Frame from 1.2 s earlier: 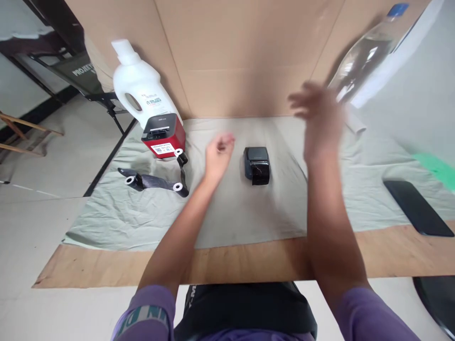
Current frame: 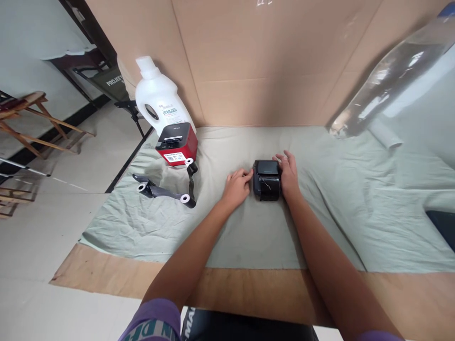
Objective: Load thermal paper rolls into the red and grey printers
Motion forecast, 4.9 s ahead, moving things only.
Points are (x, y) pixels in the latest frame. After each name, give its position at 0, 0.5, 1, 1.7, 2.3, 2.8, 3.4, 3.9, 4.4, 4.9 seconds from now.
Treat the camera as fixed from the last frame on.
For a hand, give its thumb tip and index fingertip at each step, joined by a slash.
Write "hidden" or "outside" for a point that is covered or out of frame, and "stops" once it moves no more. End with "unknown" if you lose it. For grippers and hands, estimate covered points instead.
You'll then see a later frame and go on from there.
black thermal paper roll: hidden hidden (268, 174) (268, 173) (254, 155) (138, 212) stops
black thermal paper roll: (187, 200) (187, 200) (187, 200) (187, 200) (187, 200) (187, 200) (187, 200) (232, 174) (257, 170) (272, 167)
left hand: (245, 183)/(255, 172) (257, 179)/(256, 170) (257, 180)/(256, 171) (258, 180)/(255, 171) (259, 180)/(256, 172) (258, 180)/(256, 171) (259, 178)/(256, 170) (257, 180)/(256, 174) (253, 174)/(250, 162) (270, 196)/(269, 173)
right hand: (283, 156)/(282, 151) (281, 171)/(281, 155) (277, 156)/(279, 159) (270, 174)/(267, 169) (258, 149)/(255, 141) (143, 213)/(137, 212) (185, 202)/(185, 202) (238, 175)/(237, 184) (268, 172)/(261, 172) (276, 166)/(272, 163)

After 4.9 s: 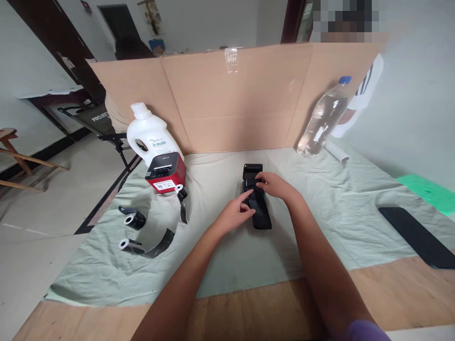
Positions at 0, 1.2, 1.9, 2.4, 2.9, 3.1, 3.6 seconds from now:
grey portable printer: (255, 192) (255, 192) (255, 192) (252, 192) (253, 196) (252, 198) (309, 172)
left hand: (255, 211)/(253, 191) (248, 209)/(253, 206) (249, 212)/(255, 210) (250, 218)/(254, 217) (250, 220)/(256, 219) (250, 219)/(257, 218) (255, 230)/(267, 218)
right hand: (258, 184)/(254, 181) (256, 187)/(252, 183) (254, 186)/(251, 184) (258, 172)/(254, 169) (252, 188)/(252, 179) (242, 194)/(256, 178) (302, 177)/(312, 163)

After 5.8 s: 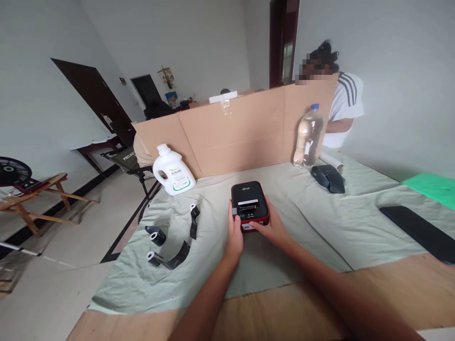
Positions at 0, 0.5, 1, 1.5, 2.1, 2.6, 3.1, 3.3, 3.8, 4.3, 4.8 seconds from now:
left hand: (236, 213)/(230, 201) (237, 216)/(232, 204) (238, 218)/(237, 208) (240, 218)/(239, 215) (244, 223)/(243, 212) (245, 225)/(248, 215) (244, 224)/(246, 215) (245, 225)/(246, 215) (235, 244)/(237, 233) (244, 250)/(238, 227) (243, 251)/(238, 228)
right hand: (250, 221)/(260, 194) (252, 224)/(262, 198) (252, 225)/(266, 197) (252, 225)/(261, 201) (254, 224)/(265, 196) (257, 223)/(263, 196) (263, 216)/(259, 201) (263, 216)/(259, 201) (266, 218)/(264, 201) (260, 222)/(262, 200) (259, 223)/(263, 200)

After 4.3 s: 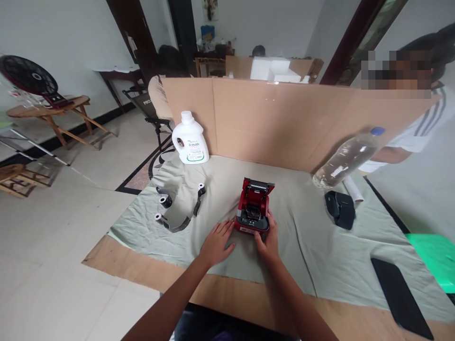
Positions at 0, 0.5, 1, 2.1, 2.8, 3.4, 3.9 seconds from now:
thin black paper roll: (253, 209) (253, 209) (253, 209) (252, 206) (217, 202) (185, 205) (184, 205)
right hand: (256, 231)/(266, 214) (255, 231)/(267, 214) (255, 231)/(267, 214) (253, 211)/(250, 208) (221, 207)/(207, 200) (189, 205)/(179, 206) (200, 185)/(198, 179)

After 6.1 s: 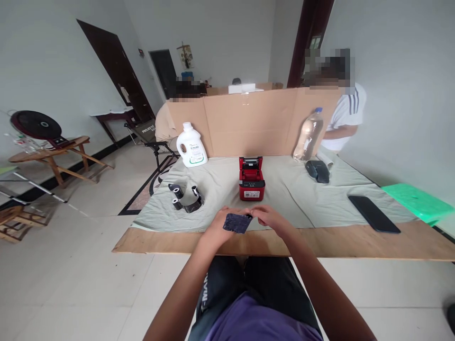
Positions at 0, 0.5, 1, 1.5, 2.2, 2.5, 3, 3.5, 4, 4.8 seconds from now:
red printer with black lid: (251, 181) (251, 181) (251, 181) (251, 181) (252, 181) (252, 183) (251, 183) (251, 182) (225, 167) (199, 164)
black thermal paper roll: (240, 220) (246, 203) (250, 178) (249, 177) (250, 177) hidden hidden hidden hidden hidden
left hand: (244, 217)/(251, 216) (247, 206)/(257, 200) (247, 192)/(248, 176) (248, 187)/(250, 185) (247, 189)/(251, 188) (250, 190)/(253, 189) (248, 189)/(241, 173) (248, 189)/(238, 174) (224, 177)/(220, 165) (196, 172)/(193, 167)
right hand: (250, 213)/(250, 218) (250, 207)/(249, 206) (256, 179)/(257, 174) (254, 178)/(252, 177) (260, 159)/(260, 159) (262, 172)/(260, 169) (262, 176)/(262, 170) (264, 180)/(260, 175) (228, 176)/(230, 163) (205, 172)/(207, 162)

